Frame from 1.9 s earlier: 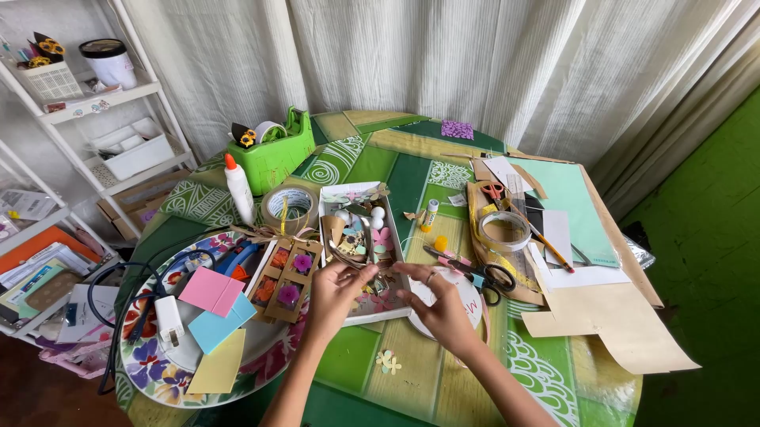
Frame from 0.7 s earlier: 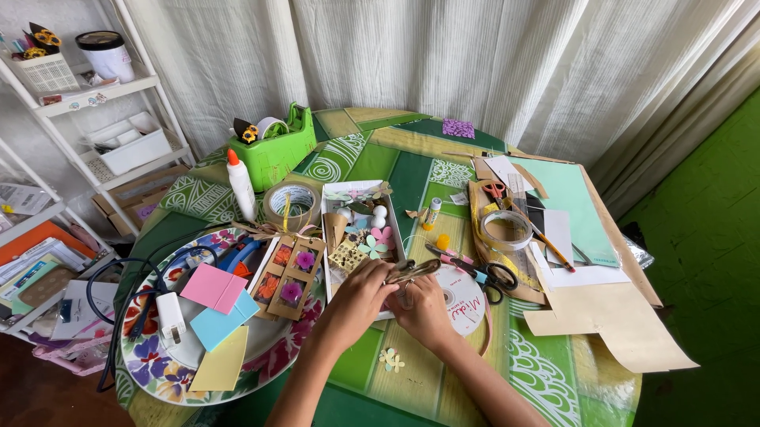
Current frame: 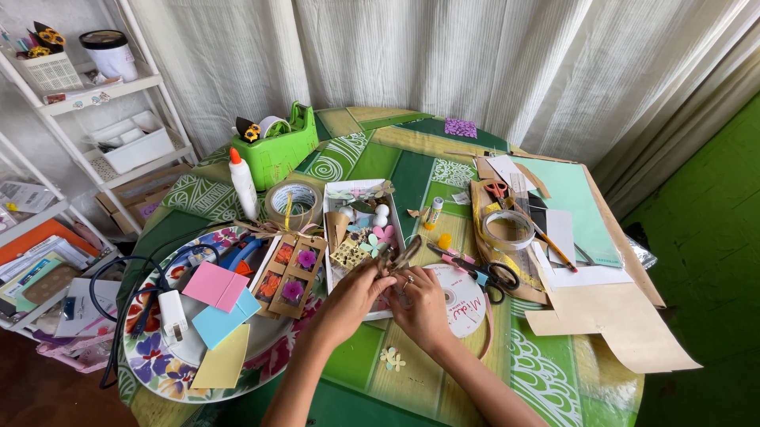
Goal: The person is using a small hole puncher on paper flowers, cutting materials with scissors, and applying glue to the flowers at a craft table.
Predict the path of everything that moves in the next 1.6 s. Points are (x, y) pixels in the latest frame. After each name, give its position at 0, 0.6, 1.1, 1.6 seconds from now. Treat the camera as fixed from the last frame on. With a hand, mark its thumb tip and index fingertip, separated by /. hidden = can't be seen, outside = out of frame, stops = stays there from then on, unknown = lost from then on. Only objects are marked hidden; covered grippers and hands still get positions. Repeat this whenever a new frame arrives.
metal hole puncher: (399, 259) (365, 259) (390, 257) (434, 265)
left hand: (391, 281)/(394, 275) (368, 279)/(383, 267) (392, 269)/(401, 267) (412, 280)/(412, 272)
right hand: (391, 288)/(395, 295) (398, 286)/(390, 280) (398, 291)/(397, 286) (391, 295)/(395, 297)

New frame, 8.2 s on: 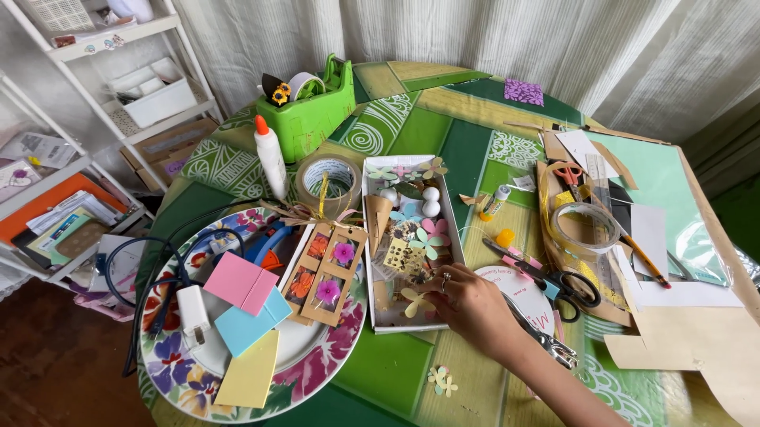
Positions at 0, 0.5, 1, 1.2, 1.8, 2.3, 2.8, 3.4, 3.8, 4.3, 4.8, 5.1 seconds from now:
large pale yellow paper flower: (417, 301) (416, 303) (417, 302) (417, 304) (417, 302) (420, 299) (441, 300) (433, 329) (384, 299) (381, 295) (394, 305) (435, 375)
right hand: (427, 299)/(418, 289) (427, 298)/(420, 289) (427, 300)/(423, 289) (427, 300)/(422, 290) (428, 298)/(423, 289) (435, 290)/(425, 276) (465, 313)/(457, 299) (462, 331)/(450, 319) (442, 394)/(433, 373) (459, 340)/(449, 332) (591, 278)/(581, 262) (613, 291)/(605, 282)

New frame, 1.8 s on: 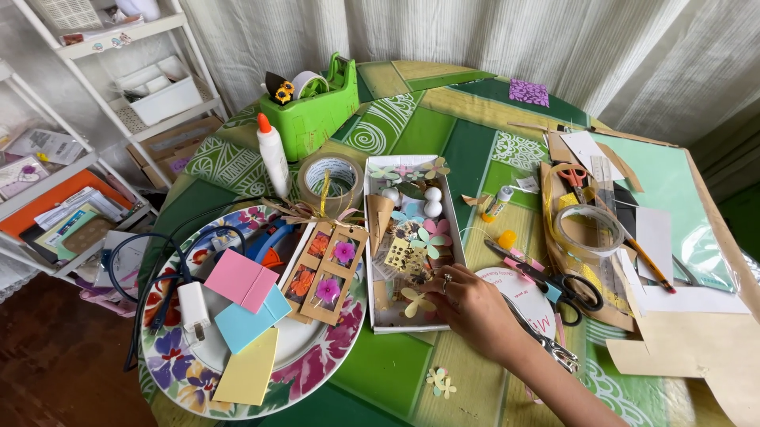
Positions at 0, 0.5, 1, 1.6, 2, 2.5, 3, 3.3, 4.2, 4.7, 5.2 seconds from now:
large pale yellow paper flower: (417, 301) (419, 298) (440, 300) (432, 328) (383, 298) (380, 294) (393, 304) (433, 375) (432, 392) (417, 383) (399, 312)
black-handled scissors: (550, 280) (550, 280) (550, 280) (550, 280) (550, 280) (550, 280) (550, 280) (550, 280) (573, 271) (589, 251) (585, 256)
small blue paper scrap: (552, 292) (552, 292) (552, 292) (552, 292) (552, 292) (552, 292) (552, 292) (552, 292) (580, 273) (594, 269) (593, 273)
right hand: (428, 298)/(422, 288) (435, 289)/(425, 276) (464, 313)/(456, 298) (461, 331)/(448, 319) (441, 394)/(432, 373) (457, 340)/(448, 332) (593, 279)/(583, 263) (614, 293)/(606, 284) (601, 265)/(600, 269) (628, 250)/(626, 253) (620, 251)/(619, 252)

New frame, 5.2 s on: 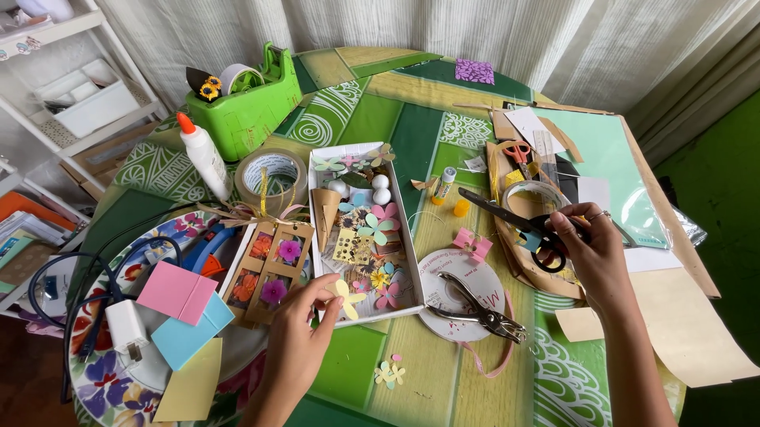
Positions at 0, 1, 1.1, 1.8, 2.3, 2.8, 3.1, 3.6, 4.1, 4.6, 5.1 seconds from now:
black-handled scissors: (525, 225) (489, 234) (461, 247) (371, 313) (380, 309) (404, 299) (436, 282) (483, 269) (452, 315) (472, 291) (474, 288)
small blue paper scrap: (531, 241) (497, 252) (471, 262) (386, 327) (376, 326) (390, 303) (416, 276) (417, 302) (415, 302) (407, 292) (419, 301)
left hand: (338, 303)/(337, 278) (340, 299)/(339, 281) (353, 312)/(352, 296) (387, 340)/(372, 327) (379, 341)/(374, 316) (374, 308)/(376, 305) (400, 284)/(394, 273) (416, 319)/(400, 289) (416, 317)/(402, 293) (404, 308)/(390, 290) (411, 311)/(403, 297)
right hand: (556, 218)/(556, 219) (518, 228)/(500, 230) (490, 243)/(472, 242) (399, 326)/(391, 314) (405, 357)/(398, 320) (412, 355)/(390, 289) (439, 332)/(413, 282) (459, 308)/(446, 255) (424, 322)/(437, 287) (433, 318)/(447, 279) (433, 307)/(445, 280)

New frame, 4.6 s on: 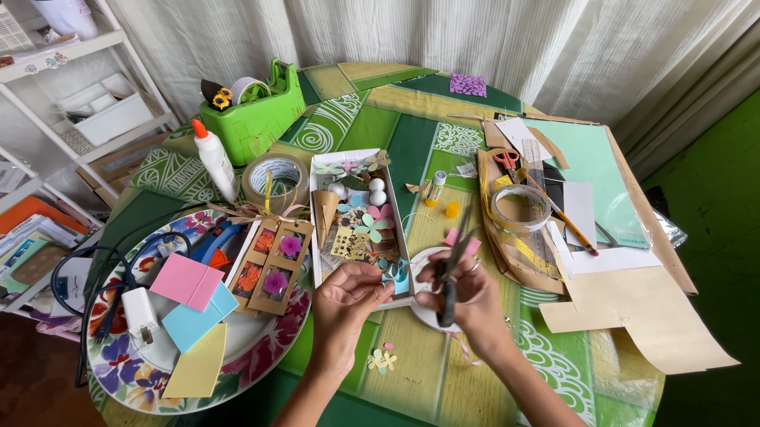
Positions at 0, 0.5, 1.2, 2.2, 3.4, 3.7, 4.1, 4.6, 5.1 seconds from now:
black-handled scissors: (451, 270) (455, 271) (470, 255) (461, 265) (383, 318) (390, 312) (396, 310) (396, 303) (395, 300)
small blue paper scrap: (395, 275) (405, 282) (409, 286) (426, 310) (324, 238) (349, 248) (362, 255) (364, 257) (360, 252)
left hand: (393, 291)/(381, 275) (399, 293)/(392, 281) (386, 284)/(389, 274) (407, 310)/(406, 308) (325, 259)/(329, 257) (347, 267)/(351, 263) (362, 273)/(368, 276) (366, 276)/(370, 276) (354, 269)/(360, 277)
right hand: (419, 299)/(432, 265) (420, 291)/(432, 267) (435, 284)/(443, 265) (428, 297)/(434, 276) (379, 345)/(375, 334) (385, 337)/(373, 313) (391, 330)/(380, 313) (393, 325)/(380, 309) (392, 330)/(379, 305)

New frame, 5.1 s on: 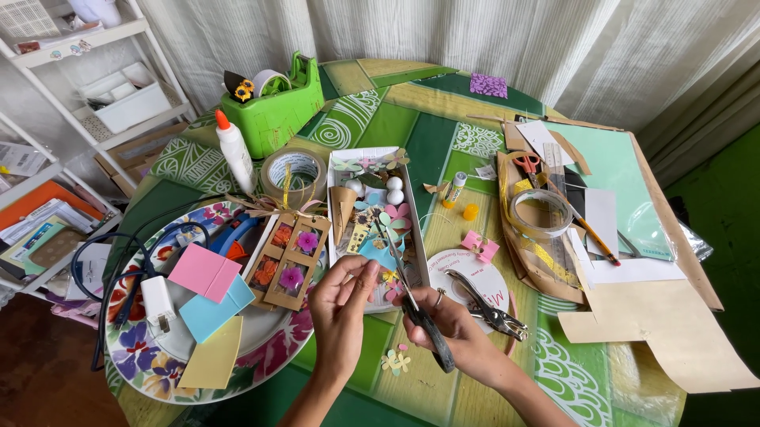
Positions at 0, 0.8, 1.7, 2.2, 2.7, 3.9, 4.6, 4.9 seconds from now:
black-handled scissors: (413, 302) (416, 309) (412, 305) (421, 316) (418, 317) (410, 310) stops
small blue paper scrap: (380, 251) (384, 254) (386, 253) (392, 261) (401, 261) (410, 271) stops
left hand: (374, 269)/(380, 278) (365, 268)/(368, 261) (385, 276)/(388, 283) (386, 282)/(387, 283) (391, 282)/(393, 281) (391, 285)/(395, 282) (400, 289)/(396, 280) (392, 285)/(394, 282)

